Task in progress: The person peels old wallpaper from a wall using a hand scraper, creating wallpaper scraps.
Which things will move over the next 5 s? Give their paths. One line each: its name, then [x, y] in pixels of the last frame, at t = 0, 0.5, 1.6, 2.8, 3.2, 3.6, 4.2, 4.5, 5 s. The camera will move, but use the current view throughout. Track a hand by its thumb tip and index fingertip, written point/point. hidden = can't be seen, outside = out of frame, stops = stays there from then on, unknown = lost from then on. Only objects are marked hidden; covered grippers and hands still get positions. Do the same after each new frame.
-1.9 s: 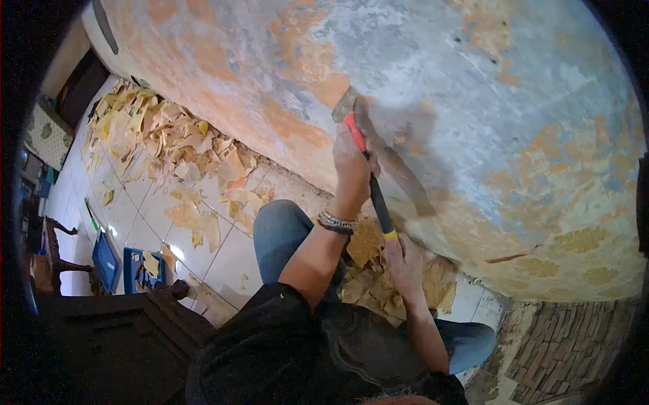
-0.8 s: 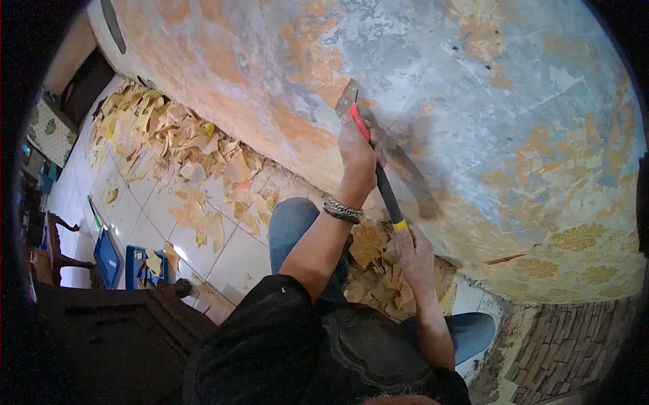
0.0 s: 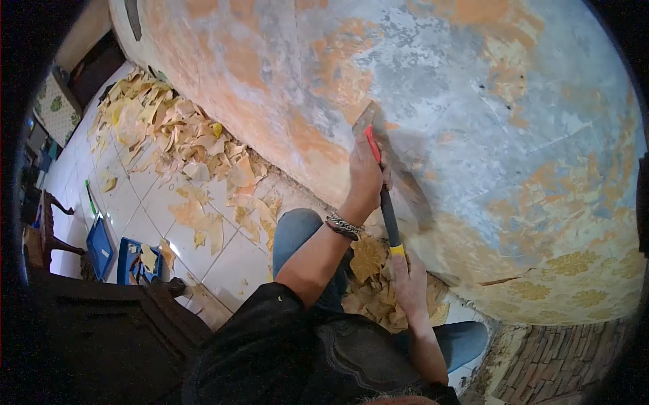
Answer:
long scraper with red, black and yellow handle: [384, 196] [372, 172] [427, 229] [470, 279] [466, 275] [473, 275] [475, 287] [476, 285] [489, 287]
left hand: [356, 129]/[376, 145] [344, 102]/[362, 116] [413, 177]/[426, 190] [423, 192]/[395, 163] [422, 193]/[391, 176] [449, 278]/[452, 249] [460, 281]/[483, 258] [452, 285]/[476, 264] [452, 286]/[475, 265]
right hand: [394, 251]/[394, 255] [389, 234]/[389, 235] [438, 279]/[438, 275] [462, 288]/[449, 284] [460, 281]/[445, 279] [470, 281]/[456, 274] [473, 288]/[469, 288] [476, 286]/[471, 284] [491, 287]/[485, 286]

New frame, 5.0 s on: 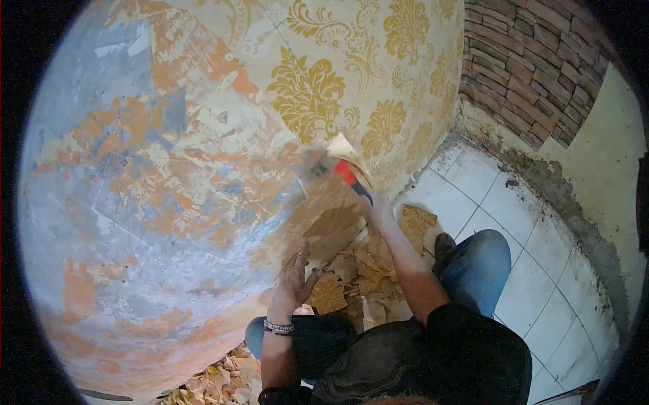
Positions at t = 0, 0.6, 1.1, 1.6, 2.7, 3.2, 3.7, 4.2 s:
long scraper with red, black and yellow handle: [363, 192] [376, 184] [386, 168] [378, 175] [364, 180] [356, 170] [352, 171] [348, 164]
left hand: [321, 273]/[305, 241] [323, 283]/[307, 250] [317, 293]/[299, 259] [314, 290]/[300, 258] [314, 293]/[298, 263] [313, 293]/[295, 261] [311, 295]/[295, 266] [315, 291]/[299, 260]
right hand: [359, 195]/[364, 195] [369, 187]/[375, 186] [375, 170]/[378, 163] [367, 176]/[373, 171] [356, 180]/[360, 171] [346, 175]/[353, 171] [343, 176]/[349, 177] [344, 174]/[352, 180]

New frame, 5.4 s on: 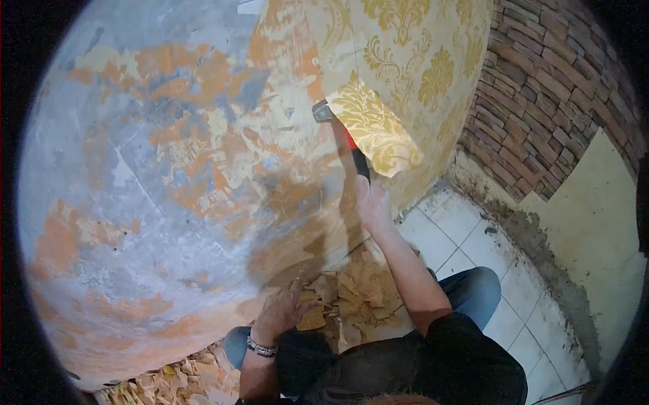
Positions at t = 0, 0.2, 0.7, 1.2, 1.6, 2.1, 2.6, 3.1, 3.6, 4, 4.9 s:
long scraper with red, black and yellow handle: [362, 168] [364, 187] [367, 179] [365, 180] [364, 149] [354, 132] [367, 151] [362, 133] [333, 72] [354, 110] [347, 55]
large strip of gold-patterned wallpaper: [359, 103] [356, 110] [357, 110] [358, 109] [364, 99] [374, 110] [368, 103] [378, 97] [378, 96] [375, 89] [382, 60]
left hand: [313, 304]/[300, 270] [309, 307]/[295, 272] [310, 311]/[296, 274] [306, 312]/[290, 274] [307, 311]/[292, 275] [307, 315]/[291, 278] [307, 315]/[290, 277] [306, 314]/[290, 278] [371, 248]/[359, 208] [422, 174]/[401, 127] [408, 160]/[388, 102]
right hand: [357, 183]/[364, 178] [359, 196]/[366, 188] [367, 190]/[373, 181] [364, 183]/[369, 177] [361, 174]/[365, 171] [357, 160]/[364, 145] [361, 168]/[370, 152] [365, 143]/[363, 133] [356, 132]/[366, 106] [348, 143]/[347, 116] [345, 91]/[354, 69]

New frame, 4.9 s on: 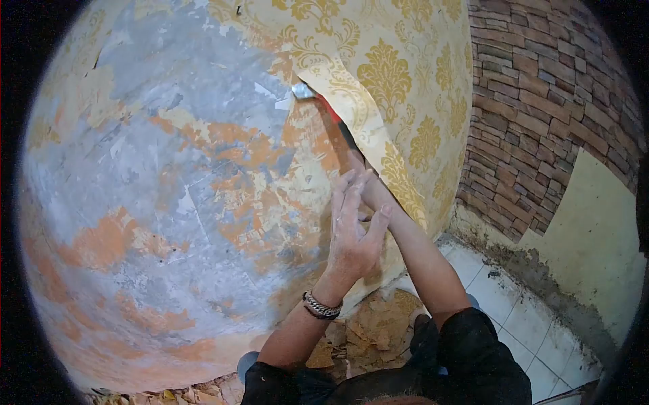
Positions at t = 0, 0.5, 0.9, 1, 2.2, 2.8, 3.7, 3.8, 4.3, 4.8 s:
long scraper with red, black and yellow handle: [348, 137] [340, 115] [336, 105] [332, 91] [297, 80] [306, 80] [315, 61] [315, 65] [308, 58] [324, 83]
large strip of gold-patterned wallpaper: [374, 137] [374, 129] [388, 111] [382, 104] [319, 79] [321, 78] [328, 53] [326, 58] [328, 51] [356, 61]
left hand: [381, 207]/[367, 172] [381, 200]/[364, 164] [374, 184]/[352, 142] [362, 200]/[340, 153] [298, 291]/[291, 269] [293, 298]/[284, 274] [299, 301]/[289, 278] [298, 300]/[288, 277] [293, 291]/[289, 275] [204, 96]/[194, 66]
right hand: [346, 164]/[353, 146] [337, 128]/[358, 114] [333, 113]/[336, 126] [330, 105]/[341, 116] [289, 86]/[310, 91] [294, 91]/[310, 98] [304, 65]/[320, 79] [307, 68]/[323, 86] [295, 65]/[305, 67] [322, 78]/[318, 106]

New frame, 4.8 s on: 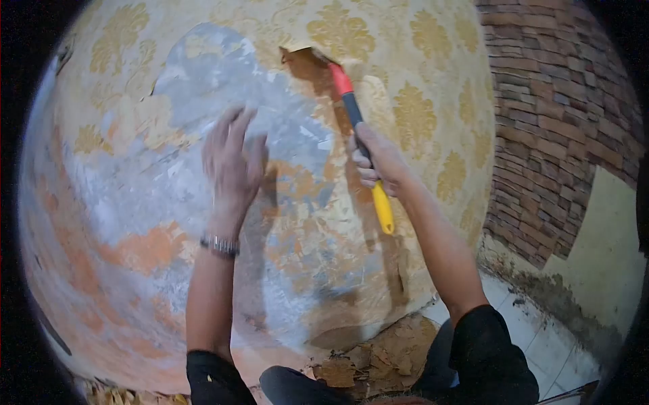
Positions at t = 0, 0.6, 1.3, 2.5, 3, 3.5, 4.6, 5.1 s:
long scraper with red, black and yellow handle: [359, 130] [372, 181] [389, 176] [442, 177] [453, 160] [454, 160] [455, 158] [439, 162]
large strip of gold-patterned wallpaper: [379, 109] [379, 109] [379, 109] [387, 133] [396, 142] [383, 149] [315, 143] [219, 146]
small yellow wallpaper scrap: [283, 52] [283, 58] [267, 60] hidden hidden hidden hidden hidden
left hand: [261, 138]/[252, 112] [281, 67]/[272, 57] [255, 56]/[249, 55] [362, 85]/[354, 87] [382, 100]/[369, 89] [345, 72]/[348, 69] [263, 70]/[270, 66] [166, 71]/[172, 71]
right hand: [357, 126]/[354, 149] [380, 190]/[372, 210] [398, 185]/[390, 203] [456, 190]/[441, 207] [462, 170]/[445, 186] [463, 168]/[445, 183] [461, 168]/[447, 183] [443, 170]/[433, 186]

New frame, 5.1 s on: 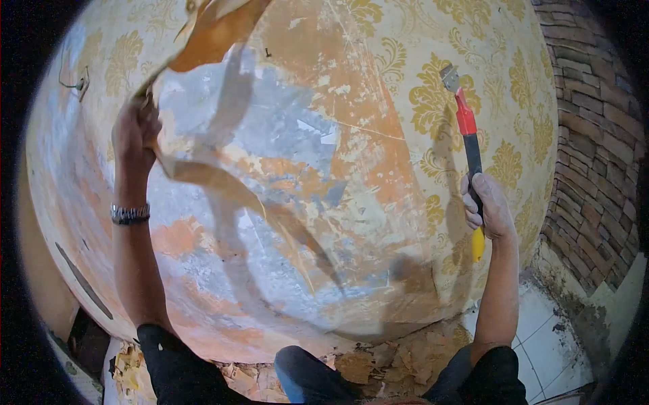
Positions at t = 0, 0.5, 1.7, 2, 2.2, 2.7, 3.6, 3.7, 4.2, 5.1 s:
long scraper with red, black and yellow handle: [473, 160] [419, 168] [480, 156] [478, 158] [448, 164] [258, 161] [236, 118] [228, 84] [201, 122] [176, 139]
large strip of gold-patterned wallpaper: [177, 169] [314, 306] hidden hidden hidden hidden hidden hidden hidden hidden
narrow strip of yellow wallpaper: [233, 15] [233, 15] [208, 71] [353, 254] hidden hidden hidden hidden hidden hidden
left hand: [147, 98]/[153, 96] [320, 298]/[317, 288] [218, 108]/[222, 104] [331, 294]/[335, 283] [359, 340]/[363, 316] [303, 266]/[312, 247] [269, 195]/[284, 200] [263, 166]/[279, 173] [237, 202]/[257, 207] [211, 211]/[232, 222]
right hand: [476, 172]/[465, 191] [421, 183]/[418, 202] [483, 172]/[474, 191] [479, 174]/[472, 191] [446, 185]/[445, 170] [260, 175]/[262, 133] [232, 113]/[239, 69] [230, 86]/[237, 46] [205, 124]/[210, 79] [179, 135]/[182, 96]

